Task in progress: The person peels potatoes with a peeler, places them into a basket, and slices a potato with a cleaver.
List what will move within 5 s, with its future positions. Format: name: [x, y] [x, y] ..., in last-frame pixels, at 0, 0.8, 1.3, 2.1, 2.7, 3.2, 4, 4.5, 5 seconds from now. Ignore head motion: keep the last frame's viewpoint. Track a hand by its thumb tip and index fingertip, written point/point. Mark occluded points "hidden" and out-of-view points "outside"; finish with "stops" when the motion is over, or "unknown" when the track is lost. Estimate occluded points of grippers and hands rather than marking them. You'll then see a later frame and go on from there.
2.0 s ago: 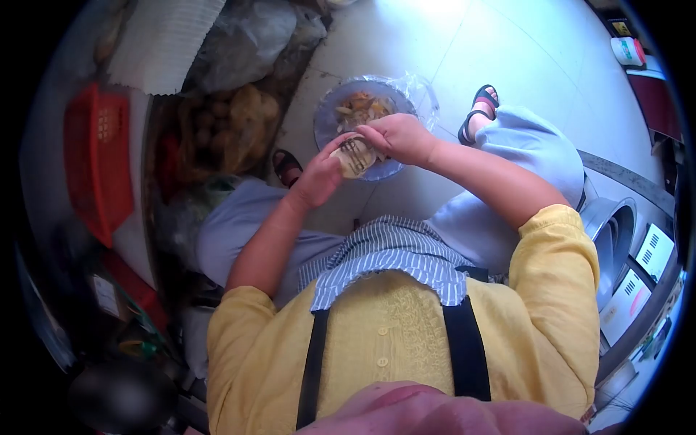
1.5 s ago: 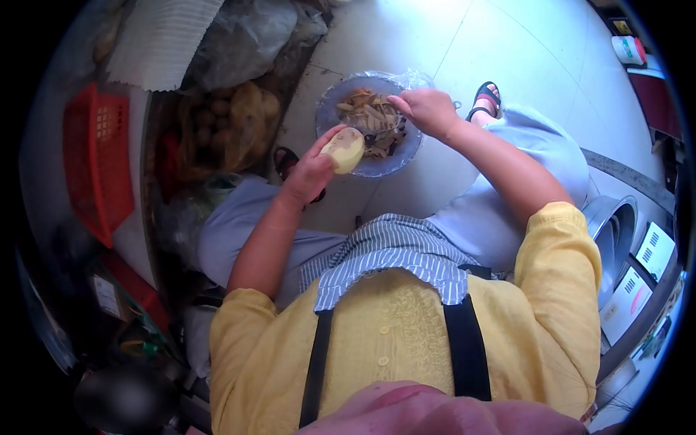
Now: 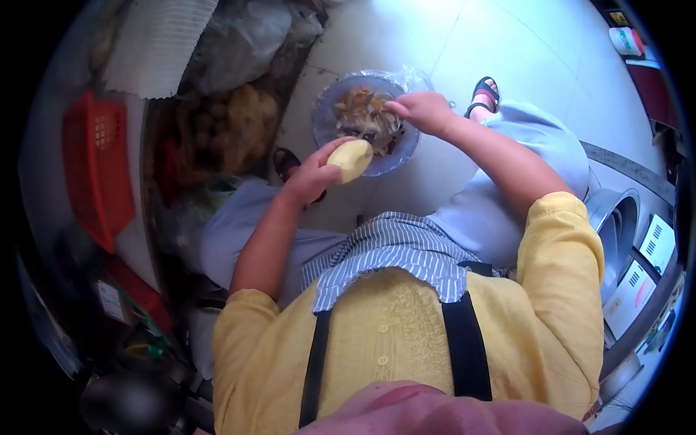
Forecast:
peeled yellow potato: [350, 160] [347, 155] [341, 155] [346, 161] [347, 167] [350, 160] [342, 151] [345, 153] [336, 149]
metal peeler with dark handle: [381, 120] [365, 141] [385, 113] [371, 120] [362, 151] [367, 131] [365, 121] [371, 125] [364, 131]
left hand: [344, 170]/[356, 141] [335, 157]/[350, 135] [325, 160]/[347, 133] [339, 155]/[357, 140] [357, 180]/[357, 150] [358, 176]/[354, 144] [355, 169]/[339, 126] [358, 173]/[348, 134] [349, 161]/[336, 127]
right hand: [384, 108]/[399, 116] [367, 126]/[379, 134] [390, 103]/[406, 111] [374, 107]/[388, 118] [366, 130]/[384, 129] [368, 116]/[383, 122] [370, 109]/[385, 118] [369, 112]/[384, 125] [368, 113]/[379, 124]

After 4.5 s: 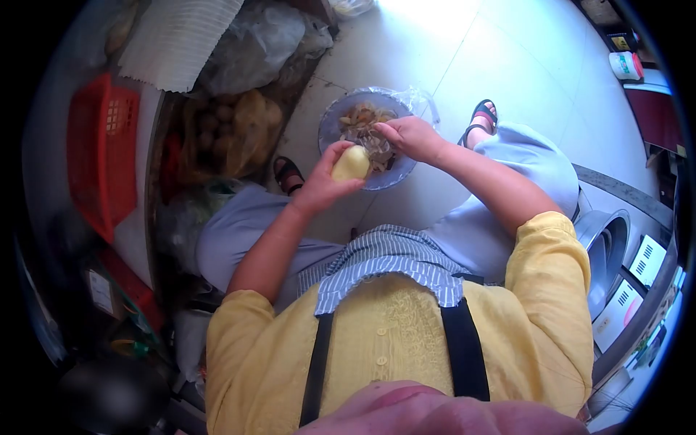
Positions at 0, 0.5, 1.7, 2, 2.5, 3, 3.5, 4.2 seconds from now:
metal peeler with dark handle: [376, 140] [370, 146] [365, 152] [369, 136] [364, 160] [369, 157] [363, 160] [380, 143]
left hand: [362, 185]/[355, 147] [354, 173]/[343, 139] [335, 150]/[344, 147] [328, 146]/[346, 146] [348, 162]/[357, 153] [354, 179]/[361, 161] [341, 167]/[359, 156] [343, 180]/[353, 156]
right hand: [376, 128]/[388, 141] [375, 128]/[384, 140] [371, 136]/[386, 142] [377, 124]/[392, 131] [367, 141]/[381, 144] [373, 138]/[379, 145] [369, 141]/[382, 147] [382, 129]/[395, 137]

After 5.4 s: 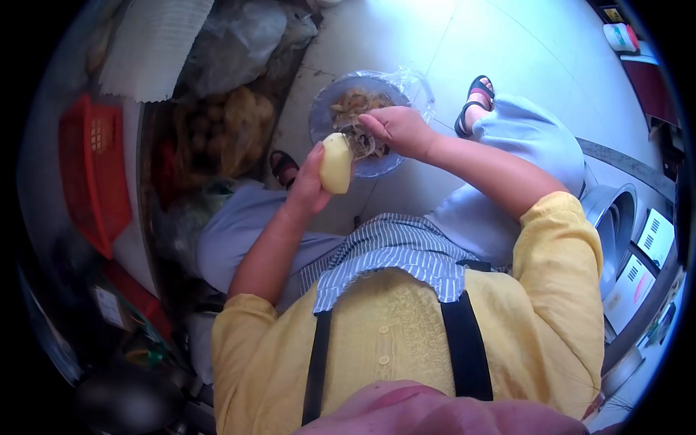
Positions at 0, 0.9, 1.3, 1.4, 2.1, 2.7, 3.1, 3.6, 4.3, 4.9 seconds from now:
peeled yellow potato: [336, 163] [333, 160] [340, 146] [335, 137] [351, 172] [344, 161] [345, 163] [349, 163] [346, 167] [343, 167]
metal peeler with dark handle: [359, 137] [371, 116] [373, 126] [379, 134] [370, 141] [355, 133] [358, 135] [365, 132] [365, 139] [368, 113]
left hand: [319, 143]/[345, 144] [307, 140]/[343, 144] [321, 144]/[337, 130] [324, 143]/[328, 123] [360, 185]/[356, 158] [354, 180]/[346, 153] [354, 181]/[345, 151] [353, 175]/[345, 146] [352, 184]/[350, 155] [326, 142]/[359, 152]
right hand: [364, 118]/[378, 126] [372, 105]/[387, 113] [366, 108]/[361, 124] [365, 116]/[358, 138] [358, 118]/[354, 144] [356, 120]/[373, 124] [359, 121]/[376, 128] [362, 119]/[378, 127] [361, 122]/[376, 130] [369, 98]/[384, 114]

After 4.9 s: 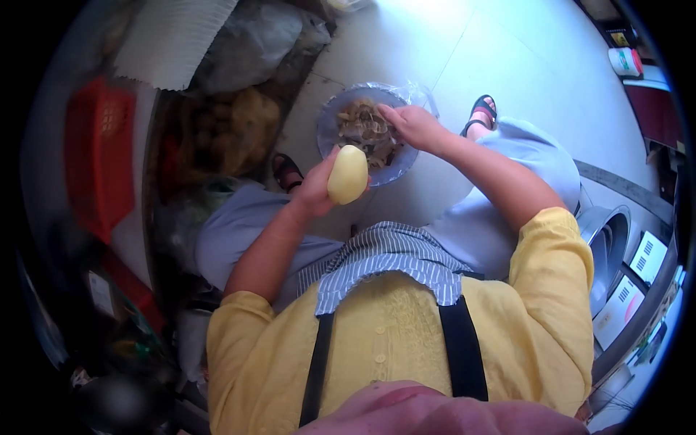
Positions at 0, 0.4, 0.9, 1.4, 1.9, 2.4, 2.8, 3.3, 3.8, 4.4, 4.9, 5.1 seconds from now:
peeled yellow potato: [348, 174] [356, 164] [75, 182] [100, 152] stops
metal peeler with dark handle: [377, 124] [390, 124] [383, 127] [376, 136] [386, 124] [379, 118] [375, 126] [371, 128] [373, 124] [367, 97] [298, 20] [171, 21]
brown unpeeled potato with a rotten spot: hidden hidden hidden hidden hidden hidden hidden hidden [214, 160] [256, 147] [304, 172] [275, 171]
left hand: [335, 148]/[366, 160] [335, 145]/[358, 147] [57, 208]/[65, 180] [147, 218]/[143, 194] [217, 167]/[215, 159] [234, 170]/[231, 171] [231, 161]/[217, 157] [244, 163]/[229, 160] [224, 166]/[200, 164] [260, 171]/[231, 134] [310, 193]/[280, 157] [293, 186]/[252, 165]
right hand: [380, 109]/[391, 126] [381, 118]/[388, 130] [376, 125]/[382, 134] [374, 155]/[380, 147] [385, 145]/[392, 131] [376, 127]/[378, 116] [368, 132]/[371, 121] [362, 135]/[364, 122] [368, 137]/[371, 125] [378, 120]/[378, 111] [289, 52]/[290, 26] [164, 44]/[161, 20]

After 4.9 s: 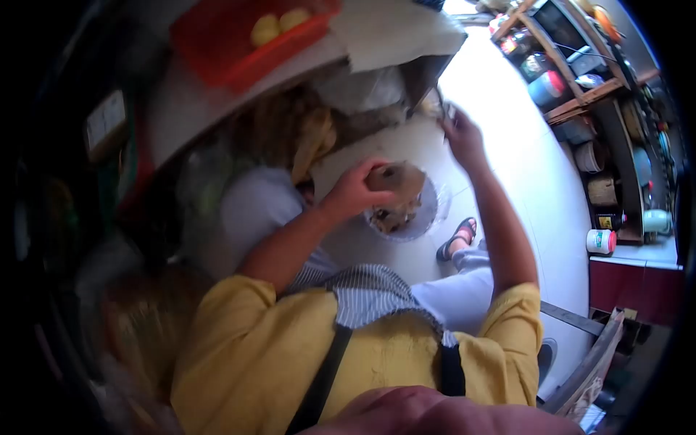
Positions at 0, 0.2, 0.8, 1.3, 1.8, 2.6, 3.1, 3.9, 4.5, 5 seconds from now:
metal peeler with dark handle: [443, 105] [391, 34] [363, 42] stops
brown unpeeled potato with a rotten spot: [396, 183] [381, 169] [378, 176] [396, 184] [418, 181] [427, 187] [419, 187] [411, 170] [406, 169] [394, 181]
left hand: [389, 197]/[387, 164] [379, 187]/[374, 154] [371, 193]/[367, 161] [325, 165]/[314, 160] [280, 134]/[273, 130] [411, 178]/[419, 170] [414, 165]/[428, 176] [393, 152]/[416, 160] [389, 152]/[412, 159] [377, 160]/[399, 167]
right hand: [439, 119]/[444, 107] [391, 45]/[399, 31] [410, 158]/[399, 153] [421, 186]/[402, 177] [442, 184]/[423, 172] [441, 196]/[431, 186] unknown

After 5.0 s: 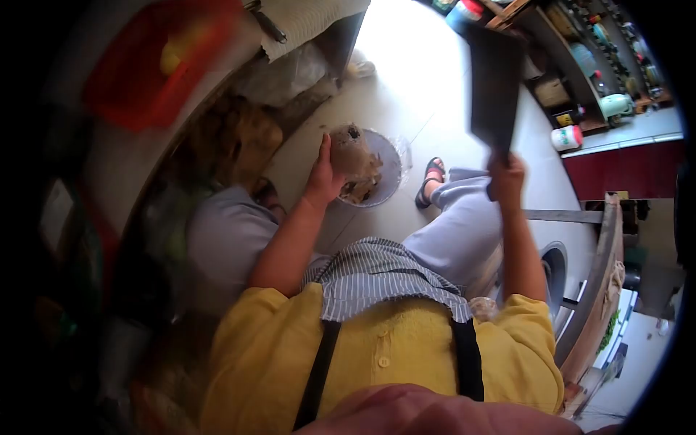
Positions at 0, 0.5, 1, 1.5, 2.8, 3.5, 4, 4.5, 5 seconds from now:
brown unpeeled potato with a rotten spot: [349, 150] [348, 164] [349, 168] [349, 169] [353, 182] [350, 177] [354, 169] stops
cleaver: [495, 98] [334, 204] [334, 200] [343, 191] [350, 183] [399, 152] [385, 157] [329, 206] [325, 211]
left hand: [324, 136]/[348, 134] [327, 154]/[351, 160] [323, 167]/[347, 168] [329, 165]/[337, 164] [346, 175]/[335, 169] [329, 157]/[357, 158] [329, 154]/[353, 151] [329, 155]/[351, 164] [332, 157]/[359, 171]
right hand: [497, 149]/[494, 160] [404, 214]/[396, 193] [395, 207]/[390, 186] [392, 207]/[388, 187] [384, 203]/[379, 194] [415, 193]/[412, 203] [411, 202]/[411, 211] [404, 217]/[400, 197] [401, 217]/[395, 195]

